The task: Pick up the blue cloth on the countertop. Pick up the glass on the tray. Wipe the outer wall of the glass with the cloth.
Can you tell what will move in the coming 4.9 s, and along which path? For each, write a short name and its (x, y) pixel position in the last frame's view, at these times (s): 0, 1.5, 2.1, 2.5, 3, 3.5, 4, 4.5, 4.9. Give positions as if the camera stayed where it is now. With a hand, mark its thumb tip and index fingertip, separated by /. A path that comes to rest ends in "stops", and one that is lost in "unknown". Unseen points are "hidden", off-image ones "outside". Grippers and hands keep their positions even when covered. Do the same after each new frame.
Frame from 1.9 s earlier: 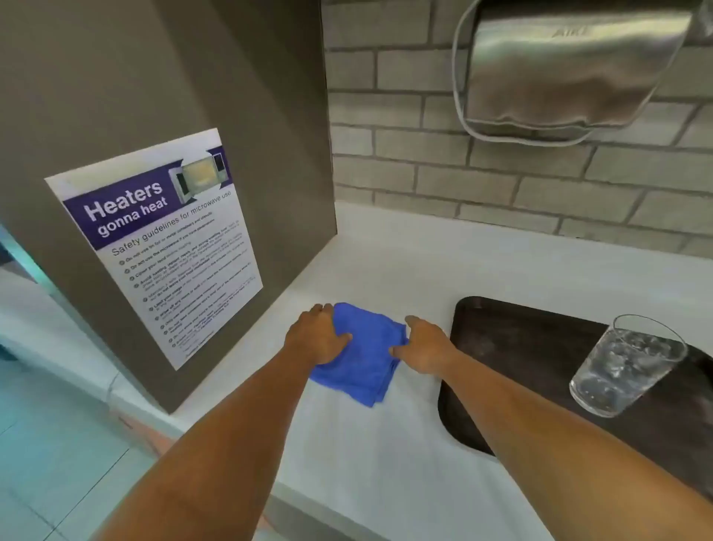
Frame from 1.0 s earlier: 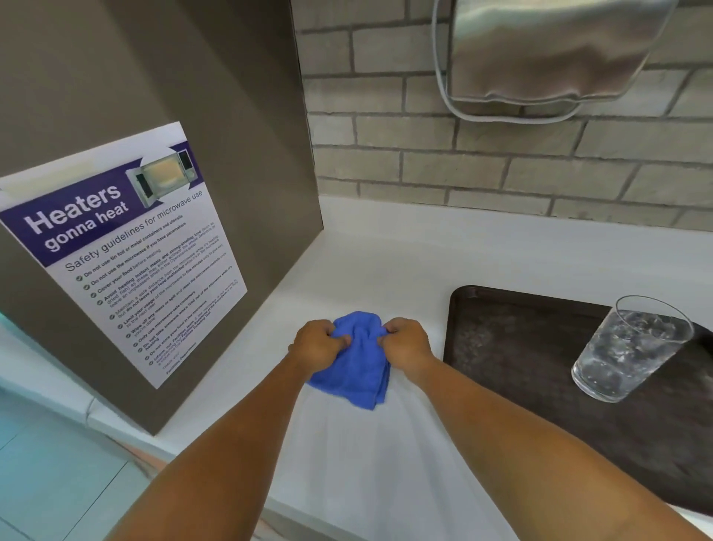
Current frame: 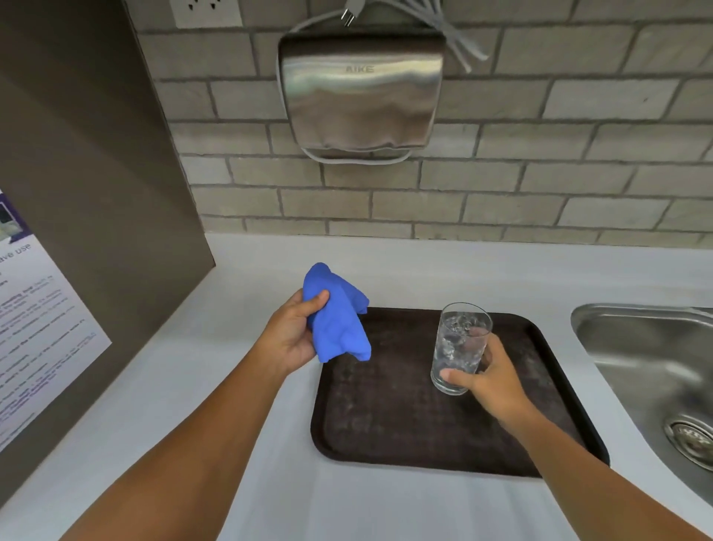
blue cloth: (336, 313) (363, 279) (354, 252) (378, 257) (353, 277) (355, 242) (348, 270) (348, 259) (341, 279)
clear drinking glass: (459, 348) (401, 289) (394, 294) (403, 294) (393, 285) (391, 278) (391, 276) (389, 280) (382, 281)
left hand: (328, 294)/(336, 289) (367, 246)/(364, 253) (368, 223)/(360, 221) (378, 232)/(387, 223) (345, 244)/(351, 234) (360, 244)/(361, 244) (346, 246)/(351, 244) (341, 232)/(347, 232) (341, 250)/(348, 243)
right hand: (441, 380)/(461, 337) (406, 271)/(373, 277) (397, 277)/(365, 279) (411, 271)/(366, 277) (413, 262)/(371, 279) (388, 270)/(366, 279) (406, 263)/(364, 273) (407, 268)/(362, 275) (405, 263)/(352, 280)

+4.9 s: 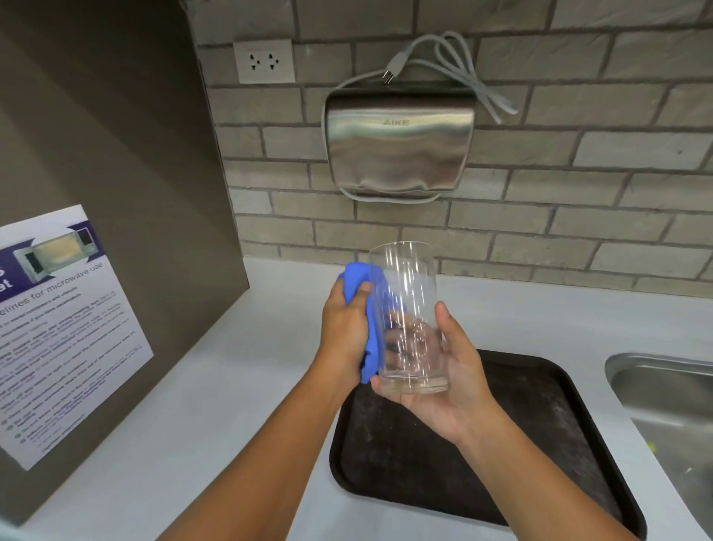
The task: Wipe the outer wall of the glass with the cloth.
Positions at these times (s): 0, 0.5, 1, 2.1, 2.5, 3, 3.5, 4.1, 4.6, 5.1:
blue cloth: (369, 312) (361, 302) (372, 294) (377, 321) (374, 318) (381, 288) (389, 302) (363, 326) (395, 308) (389, 306)
clear drinking glass: (408, 318) (398, 322) (406, 320) (418, 330) (411, 332) (406, 340) (417, 333) (400, 331) (423, 337) (421, 349)
left hand: (371, 285)/(377, 279) (351, 279)/(359, 279) (368, 277)/(371, 280) (372, 295)/(381, 289) (370, 297)/(375, 302) (384, 290)/(389, 276) (384, 296)/(396, 288) (352, 302)/(355, 294) (397, 311)/(403, 305) (391, 302)/(395, 298)
right hand: (430, 304)/(380, 315) (429, 310)/(400, 315) (399, 319)/(394, 318) (428, 323)/(386, 329) (408, 333)/(393, 342) (399, 347)/(386, 349) (412, 333)/(379, 333) (419, 330)/(387, 344) (408, 336)/(384, 341) (426, 346)/(385, 353)

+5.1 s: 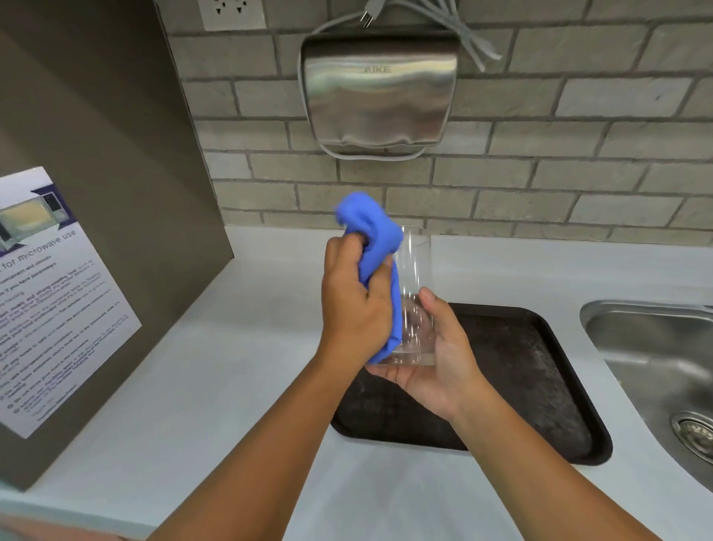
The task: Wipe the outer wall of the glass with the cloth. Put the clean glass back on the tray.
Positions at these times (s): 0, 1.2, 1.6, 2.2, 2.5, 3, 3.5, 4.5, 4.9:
blue cloth: (379, 254) (357, 248) (374, 230) (358, 315) (353, 328) (368, 341) (369, 341) (360, 341) (324, 351)
clear drinking glass: (411, 296) (403, 281) (404, 290) (433, 306) (458, 323) (466, 326) stops
left hand: (380, 251)/(385, 245) (356, 226)/(359, 224) (371, 219)/(378, 212) (353, 281)/(356, 277) (349, 299)/(352, 292) (367, 309)/(366, 303) (367, 310)/(365, 304) (355, 310)/(357, 302) (326, 324)/(331, 310)
right hand: (416, 291)/(376, 302) (415, 280)/(380, 286) (413, 283)/(374, 299) (415, 318)/(420, 304) (433, 342)/(456, 316) (443, 348)/(466, 319) (441, 352)/(463, 323) (430, 364)/(436, 370) (336, 317)/(316, 327)

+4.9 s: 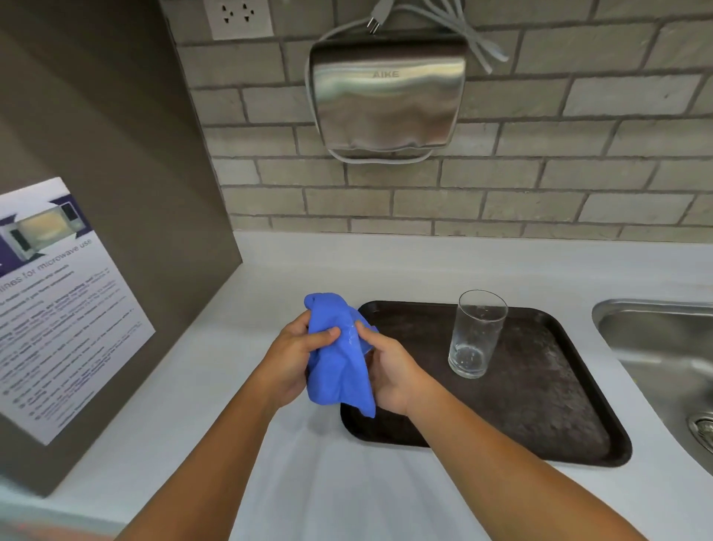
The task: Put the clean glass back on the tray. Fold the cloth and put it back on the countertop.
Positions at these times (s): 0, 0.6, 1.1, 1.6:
blue cloth: (339, 355) (271, 396) (275, 395) (280, 394)
left hand: (340, 328)/(344, 314) (241, 360)/(255, 366) (243, 358)/(239, 357) (257, 347)/(247, 328)
right hand: (350, 321)/(330, 331) (295, 378)/(294, 368) (301, 367)/(308, 368) (305, 370)/(305, 340)

